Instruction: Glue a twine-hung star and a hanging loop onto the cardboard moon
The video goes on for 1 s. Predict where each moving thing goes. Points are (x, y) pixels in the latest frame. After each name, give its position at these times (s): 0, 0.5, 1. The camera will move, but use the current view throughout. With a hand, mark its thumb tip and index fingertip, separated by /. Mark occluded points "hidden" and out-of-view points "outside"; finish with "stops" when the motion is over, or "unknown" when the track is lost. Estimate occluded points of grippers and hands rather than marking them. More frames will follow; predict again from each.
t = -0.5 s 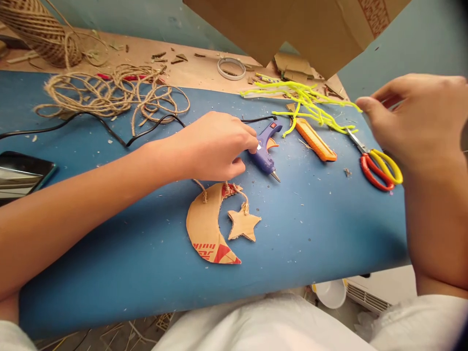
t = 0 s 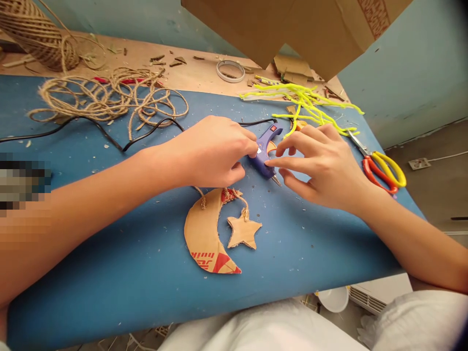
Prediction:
right hand: (281, 166)/(267, 166) (280, 155)/(293, 158) (356, 96)/(360, 69)

